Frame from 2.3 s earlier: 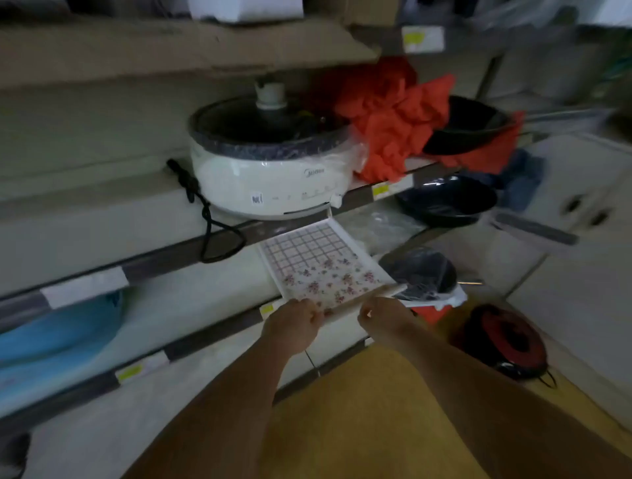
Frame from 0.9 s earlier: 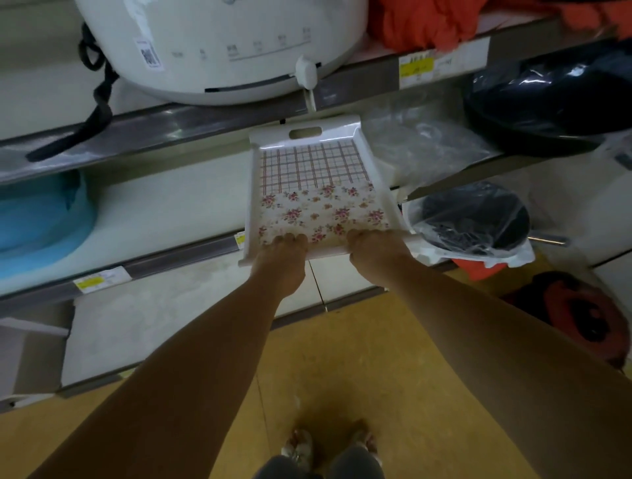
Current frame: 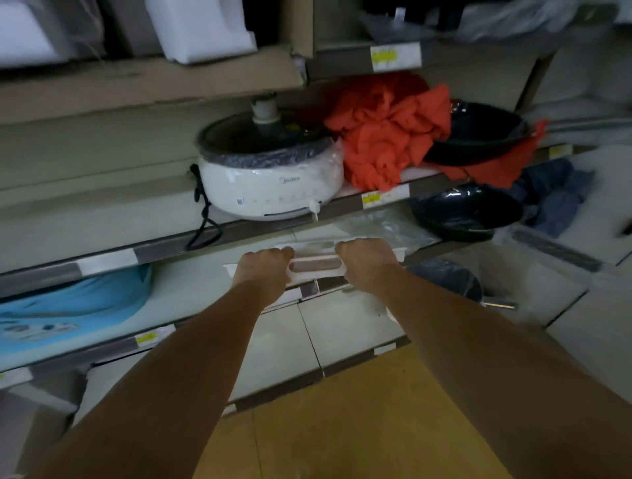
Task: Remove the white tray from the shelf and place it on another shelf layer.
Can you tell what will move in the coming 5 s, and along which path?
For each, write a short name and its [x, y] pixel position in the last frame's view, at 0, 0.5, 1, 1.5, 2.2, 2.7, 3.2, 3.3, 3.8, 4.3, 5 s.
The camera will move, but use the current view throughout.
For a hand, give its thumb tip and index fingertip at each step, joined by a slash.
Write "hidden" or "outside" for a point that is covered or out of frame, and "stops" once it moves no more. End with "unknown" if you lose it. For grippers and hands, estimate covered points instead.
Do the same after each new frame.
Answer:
white floral and plaid tray: [316, 263] [250, 333] outside hidden hidden hidden hidden hidden hidden hidden hidden
left hand: [284, 269]/[289, 253] [203, 367]/[188, 317] unknown
right hand: [351, 263]/[340, 251] [305, 327]/[293, 308] outside unknown

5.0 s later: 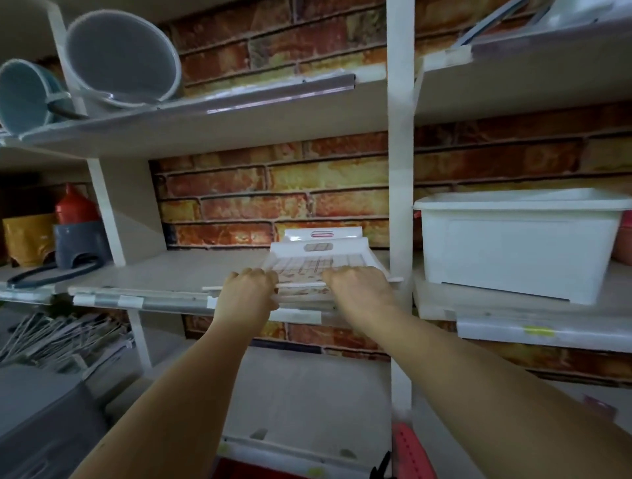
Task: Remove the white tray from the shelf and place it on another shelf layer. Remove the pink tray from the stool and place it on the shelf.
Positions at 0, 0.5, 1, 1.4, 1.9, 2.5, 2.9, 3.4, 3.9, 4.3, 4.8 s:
white floral and plaid tray: [314, 269] [296, 255] [300, 252] [302, 257] [302, 256] [305, 256] [305, 256] [305, 256] hidden hidden hidden
left hand: [272, 291]/[272, 281] [283, 269]/[267, 264] [287, 268]/[277, 267] [293, 274]/[282, 271] [290, 265]/[282, 271] [269, 265]/[267, 263] [182, 342]/[180, 342] outside outside outside outside
right hand: [345, 287]/[325, 275] [289, 282]/[305, 260] [282, 275]/[309, 264] [290, 280]/[316, 273] [295, 265]/[315, 270] [287, 273]/[297, 267] [219, 363]/[219, 360] outside outside outside outside

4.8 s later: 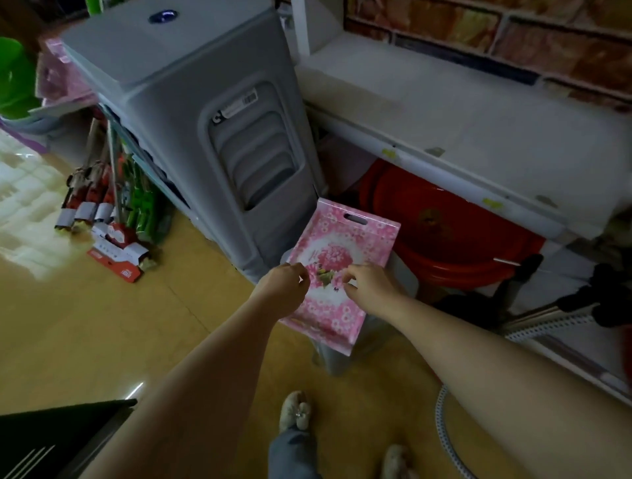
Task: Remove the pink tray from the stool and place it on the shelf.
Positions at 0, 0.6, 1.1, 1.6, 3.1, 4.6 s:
pink floral tray: [334, 274] [334, 274] [331, 270] [330, 269] [328, 239] outside
left hand: [306, 271]/[305, 270] [310, 312]/[312, 307] [308, 333]/[312, 319] [306, 327]/[313, 318] [296, 256]/[311, 246] outside
right hand: [343, 280]/[341, 277] [326, 329]/[328, 339] [317, 332]/[317, 326] [315, 332]/[317, 332] [325, 269]/[314, 258] outside

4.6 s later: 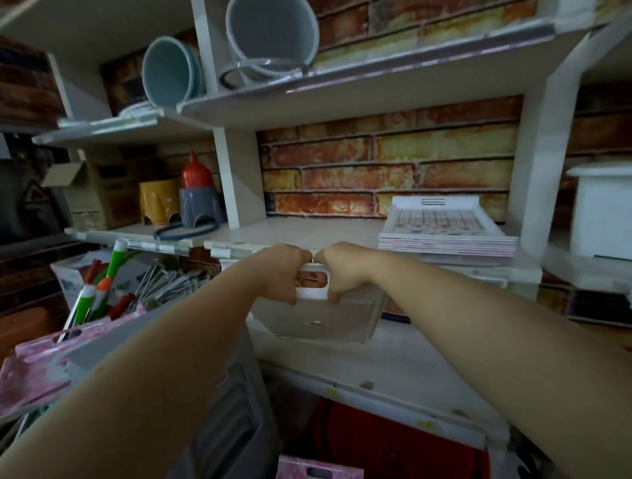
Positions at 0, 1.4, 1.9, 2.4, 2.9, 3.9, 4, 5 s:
pink floral tray: [314, 301] [293, 211] [321, 201] [320, 220] [325, 226] [325, 233] stops
left hand: [300, 297]/[311, 265] [275, 196]/[288, 183] [303, 209]/[316, 197] [305, 221]/[317, 214] [309, 228]/[320, 220] [318, 241]/[318, 241] [317, 239]/[319, 242] [291, 227]/[292, 220]
right hand: [326, 301]/[315, 277] [310, 196]/[296, 186] [332, 205]/[315, 192] [329, 224]/[316, 214] [329, 231]/[318, 221] [319, 242]/[322, 241] [322, 244]/[322, 241] [300, 233]/[308, 222]

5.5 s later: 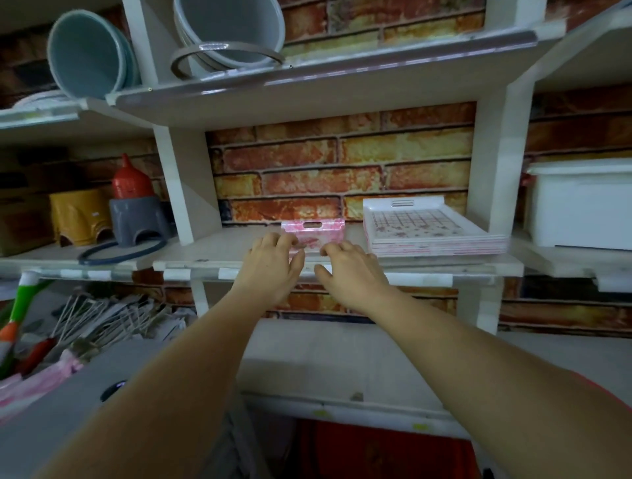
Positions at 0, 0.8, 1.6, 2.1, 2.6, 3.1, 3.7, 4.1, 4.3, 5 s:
pink floral tray: hidden outside outside outside outside outside [333, 466] [332, 411] [330, 379] [289, 212]
left hand: [300, 248]/[294, 238] outside outside outside outside outside [320, 456]/[324, 426] [317, 392]/[325, 353] [315, 370]/[329, 310] [261, 213]/[275, 149]
right hand: [314, 260]/[319, 243] outside outside outside outside outside [355, 463]/[349, 450] [355, 402]/[347, 383] [352, 376]/[340, 341] [307, 217]/[303, 189]

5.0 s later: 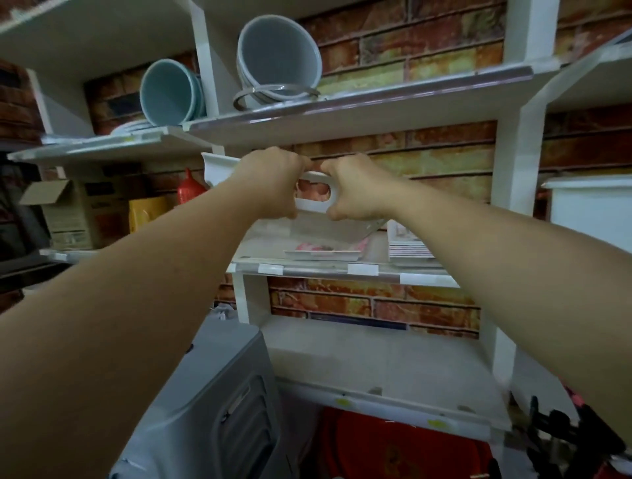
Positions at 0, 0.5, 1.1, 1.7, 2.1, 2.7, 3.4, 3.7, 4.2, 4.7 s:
pink floral tray: [316, 209] [311, 218] [327, 232] [329, 241] stops
left hand: [297, 208]/[308, 167] [298, 218]/[306, 206] [313, 231]/[320, 227] [327, 241]/[325, 238] [329, 252]/[326, 251] [326, 242]/[328, 243] [314, 235]/[313, 243] [291, 249]/[293, 249] [230, 298]/[229, 303] [103, 324]/[106, 328]
right hand: [327, 212]/[325, 193] [321, 221]/[313, 208] [333, 235]/[325, 227] [324, 244]/[327, 240] [325, 260]/[329, 251] [321, 253]/[327, 248] [318, 243]/[319, 250] [306, 253]/[306, 262] [267, 299]/[264, 312] [152, 315]/[153, 322]

